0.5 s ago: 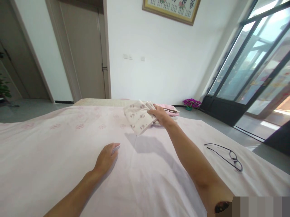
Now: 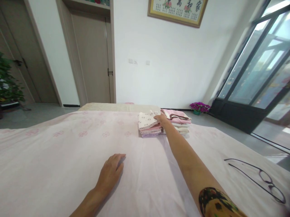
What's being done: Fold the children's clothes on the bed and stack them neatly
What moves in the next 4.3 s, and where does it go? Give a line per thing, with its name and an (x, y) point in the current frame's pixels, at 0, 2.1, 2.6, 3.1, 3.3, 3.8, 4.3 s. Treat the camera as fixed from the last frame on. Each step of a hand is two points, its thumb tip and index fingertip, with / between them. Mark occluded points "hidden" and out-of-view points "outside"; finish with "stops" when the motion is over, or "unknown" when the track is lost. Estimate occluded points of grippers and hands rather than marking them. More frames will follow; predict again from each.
white printed garment: (148, 119) (148, 119) (147, 119) (134, 158) (134, 160) (136, 162) (141, 158)
salmon pink garment: (150, 128) (150, 128) (144, 129) (137, 181) (135, 184) (138, 185) (142, 177)
cream striped garment: (148, 132) (148, 132) (144, 133) (137, 181) (136, 182) (137, 183) (140, 180)
lavender garment: (151, 135) (151, 135) (144, 137) (136, 189) (135, 192) (138, 194) (142, 192)
left hand: (121, 163)/(125, 156) (119, 162)/(124, 158) (119, 158)/(122, 154) (112, 155)/(114, 144) (117, 159)/(115, 145) (124, 156)/(123, 144) (124, 153)/(120, 142)

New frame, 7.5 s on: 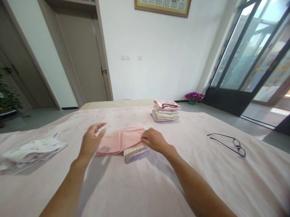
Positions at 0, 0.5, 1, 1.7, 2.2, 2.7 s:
salmon pink garment: (121, 140) (93, 150) (32, 170) stops
cream striped garment: (135, 150) (135, 150) (135, 141) (121, 145) (114, 142) (68, 144)
lavender garment: (137, 157) (137, 157) (137, 157) (137, 157) (137, 157) (133, 145)
right hand: (144, 139)/(144, 143) (145, 129)/(141, 129) (150, 140)/(150, 140) (145, 144)/(141, 143) (143, 132)/(142, 134) (140, 138)/(138, 138)

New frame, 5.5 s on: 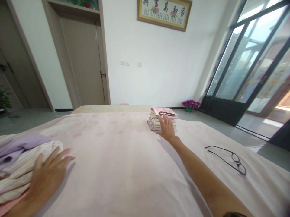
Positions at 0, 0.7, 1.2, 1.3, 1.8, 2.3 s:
pink garment with brown trim: (164, 112) (164, 112) (164, 108) (161, 106) (103, 152) (104, 153)
pale white garment: hidden hidden hidden (153, 108) (95, 173) (104, 168)
cream dotted top: hidden hidden (156, 113) (152, 113) (94, 182) (104, 176)
cream dotted pants: hidden hidden (157, 117) (157, 123) (92, 191) (108, 183)
left hand: (74, 166)/(81, 161) (88, 163)/(93, 157) (87, 162)/(93, 156) (87, 162)/(93, 156) (82, 162)/(88, 155) (80, 162)/(86, 159)
right hand: (158, 132)/(159, 117) (163, 123)/(154, 115) (162, 115)/(158, 106) (157, 114)/(154, 104) (99, 177)/(90, 156) (118, 142)/(118, 145)

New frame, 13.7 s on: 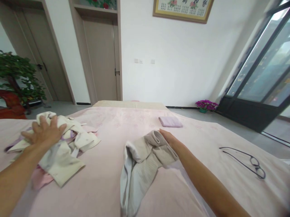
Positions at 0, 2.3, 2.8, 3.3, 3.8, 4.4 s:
light gray garment: (144, 163) (105, 145) stops
lilac ribbed top: (171, 122) (158, 131) (103, 146) (79, 144) (66, 133) (66, 133)
left hand: (67, 124)/(56, 118) (137, 136)/(138, 127) unknown

